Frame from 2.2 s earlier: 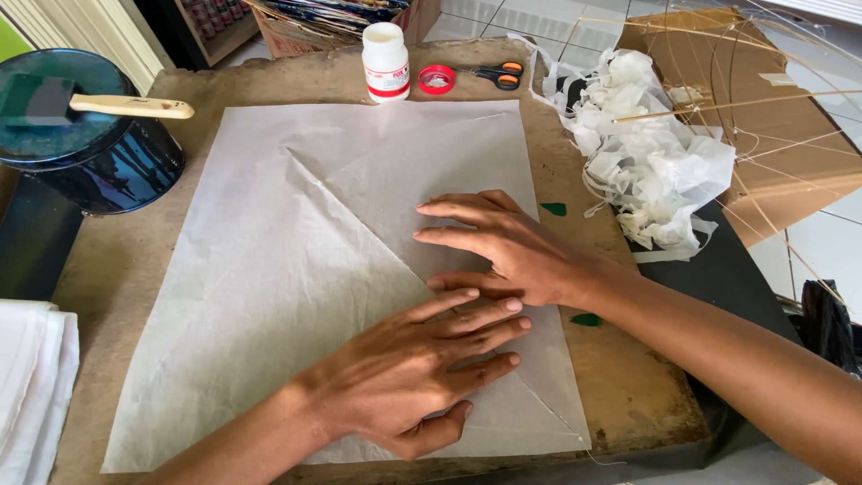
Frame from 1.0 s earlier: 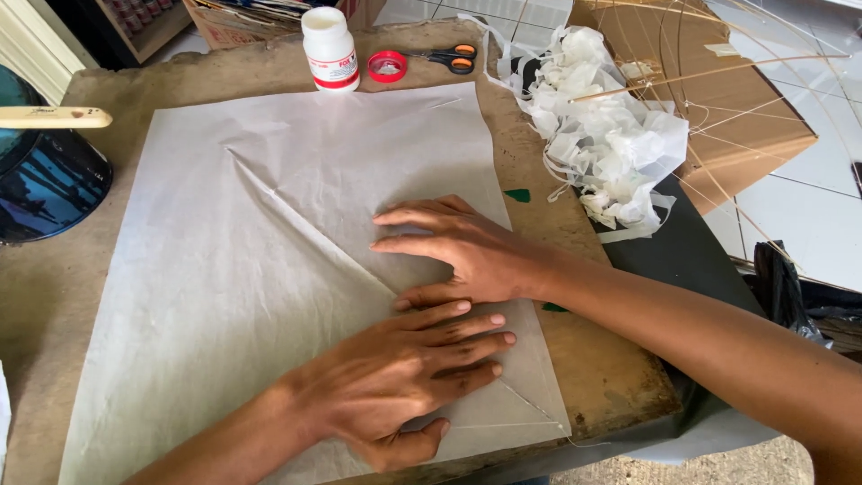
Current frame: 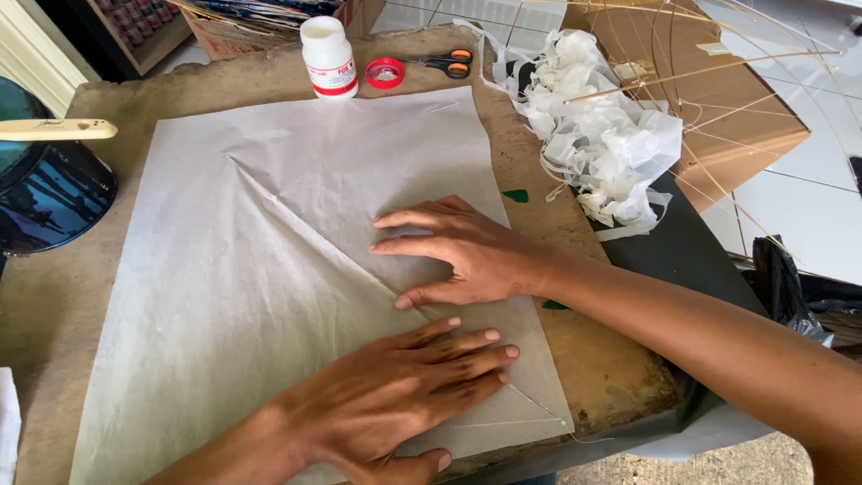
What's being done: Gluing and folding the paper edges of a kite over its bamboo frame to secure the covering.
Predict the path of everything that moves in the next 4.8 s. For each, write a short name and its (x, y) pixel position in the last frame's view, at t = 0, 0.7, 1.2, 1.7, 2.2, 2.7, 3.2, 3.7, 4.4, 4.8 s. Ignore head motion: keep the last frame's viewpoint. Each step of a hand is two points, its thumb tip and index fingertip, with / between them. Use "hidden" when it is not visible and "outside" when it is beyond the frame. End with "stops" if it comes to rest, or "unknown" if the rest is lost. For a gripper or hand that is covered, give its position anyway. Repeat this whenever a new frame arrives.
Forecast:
left hand: (448, 466)/(507, 386) (472, 469)/(526, 395) (474, 473)/(532, 410) (465, 463)/(537, 405) (472, 460)/(544, 413) (471, 456)/(545, 412) (458, 458)/(549, 416) (450, 460)/(548, 422) (456, 450)/(547, 428) (480, 460)/(556, 429)
right hand: (404, 306)/(374, 254) (403, 309)/(374, 254) (403, 308)/(374, 257) (404, 306)/(370, 276) stops

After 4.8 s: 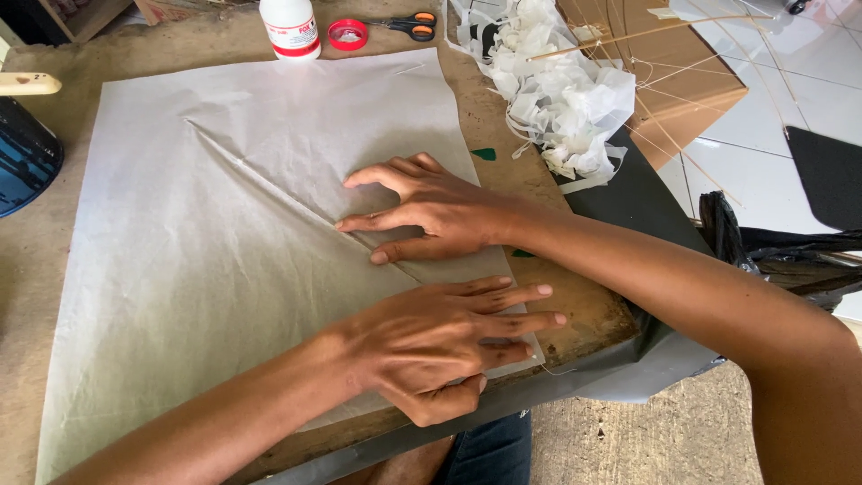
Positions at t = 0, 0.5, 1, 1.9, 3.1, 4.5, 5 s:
white paper kite with bamboo frame: (283, 236) (283, 234) (284, 233) (287, 236) (308, 231) (330, 227) (329, 225)
left hand: (462, 391)/(530, 360) (470, 397)/(541, 355) (475, 392)/(548, 363) (394, 332)/(418, 325) (299, 219)/(282, 170) (301, 213)/(267, 163) (282, 230)/(256, 174)
right hand: (379, 258)/(342, 231) (377, 259)/(341, 233) (378, 257)/(342, 232) (380, 250)/(340, 233) (366, 199)/(340, 174) (330, 194)/(303, 143) (334, 197)/(307, 147)

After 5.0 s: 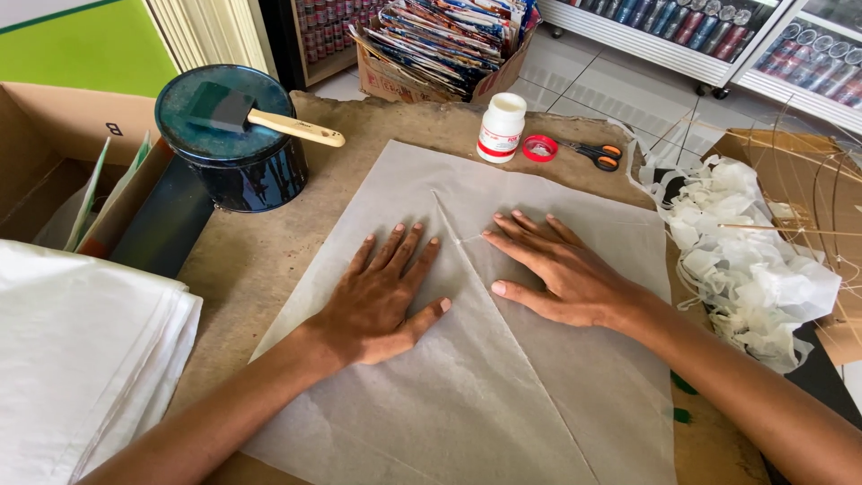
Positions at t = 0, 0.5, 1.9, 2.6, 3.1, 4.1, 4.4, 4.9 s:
white paper kite with bamboo frame: (482, 310) (479, 321) (453, 316) (450, 315) (449, 315) (451, 310) (451, 310) (459, 318)
left hand: (449, 304)/(438, 245) (444, 309)/(439, 249) (285, 354)/(309, 342) (256, 376)/(311, 333) (258, 369)/(311, 324) (280, 392)/(312, 330) (284, 385)/(309, 331) (360, 325)/(327, 319)
right hand: (496, 288)/(484, 236) (468, 296)/(437, 250) (377, 335)/(360, 301) (357, 357)/(331, 323) (357, 356)/(328, 324) (359, 356)/(333, 321) (362, 354)/(334, 322) (440, 301)/(417, 266)

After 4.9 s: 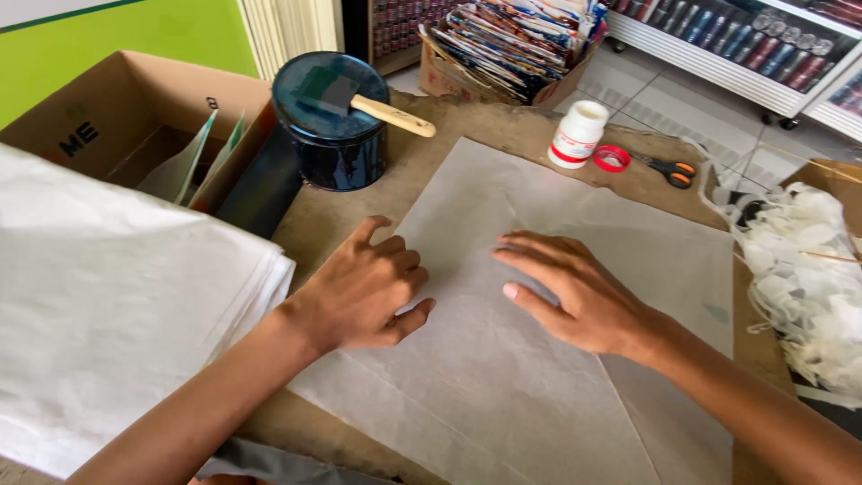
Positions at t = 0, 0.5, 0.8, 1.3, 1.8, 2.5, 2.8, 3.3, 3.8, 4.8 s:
white paper kite with bamboo frame: (528, 310) (546, 308) (548, 306) (549, 302) (545, 302) (542, 301) (543, 300) (542, 300) (544, 300) (554, 306)
left hand: (431, 305)/(399, 297) (545, 274)/(548, 247) (561, 270)/(551, 250) (574, 273)/(581, 230) (584, 285)/(583, 231) (591, 320)/(584, 229) (591, 320)/(583, 231) (591, 320)/(584, 232) (591, 304)/(587, 230) (563, 297)/(541, 207)
right hand: (512, 291)/(491, 257) (591, 274)/(582, 237) (592, 276)/(580, 239) (600, 273)/(592, 234) (608, 269)/(606, 232) (625, 278)/(637, 234) (633, 272)/(646, 232) (642, 267)/(662, 234) (639, 271)/(662, 234) (577, 342)/(581, 265)

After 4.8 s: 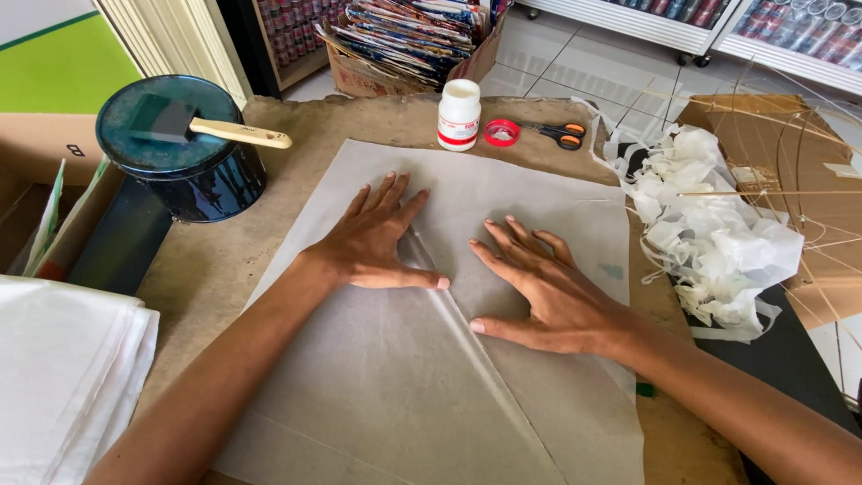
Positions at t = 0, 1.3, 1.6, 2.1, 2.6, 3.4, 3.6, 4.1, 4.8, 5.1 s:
left hand: (451, 289)/(426, 198) (454, 290)/(424, 191) (456, 289)/(426, 192) (454, 269)/(424, 193) (406, 208)/(408, 193) (388, 218)/(407, 207) (383, 220)/(407, 209) (385, 227)/(409, 216) stops
right hand: (473, 332)/(471, 250) (471, 337)/(462, 260) (470, 336)/(461, 259) (475, 319)/(463, 258) (490, 290)/(482, 241) (482, 301)/(472, 286) (477, 312)/(462, 296) (475, 326)/(457, 304) stops

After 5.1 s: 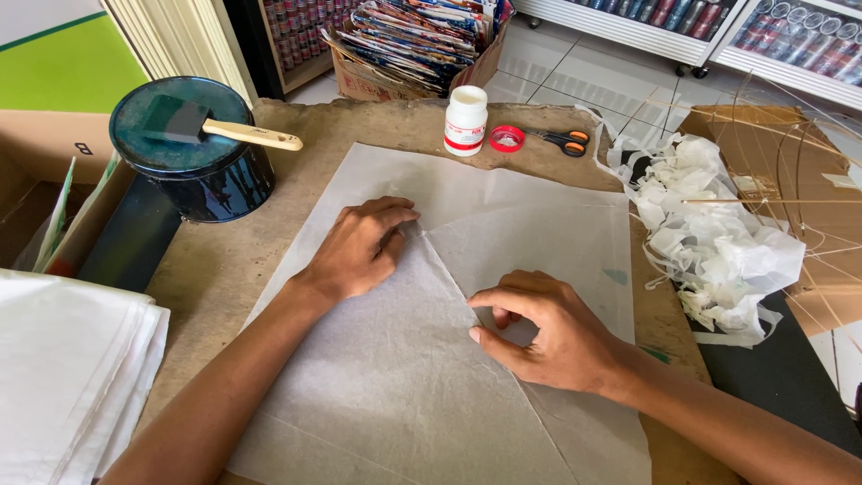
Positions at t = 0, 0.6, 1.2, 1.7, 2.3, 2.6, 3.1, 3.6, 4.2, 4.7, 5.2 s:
white paper kite with bamboo frame: (450, 307) (449, 307) (447, 311) (448, 307) (445, 298) (444, 299) (444, 301) (443, 300) (442, 298) (446, 299) (461, 288)
left hand: (396, 230)/(416, 217) (397, 234)/(421, 220) (414, 245)/(440, 237) (474, 219)/(478, 210) (481, 212)/(483, 214) (479, 213)/(482, 217) (504, 205)/(506, 202) (494, 215)/(497, 218) (498, 215)/(498, 220) (506, 206)/(502, 208) (491, 187)/(487, 182)
right hand: (484, 329)/(463, 309) (477, 331)/(467, 309) (473, 334)/(465, 305) (481, 315)/(476, 294) (534, 215)/(521, 202) (534, 213)/(521, 204) (545, 197)/(531, 196) (546, 210)/(536, 205) (544, 209)/(536, 207) (566, 192)/(550, 186) (605, 162)/(595, 145)

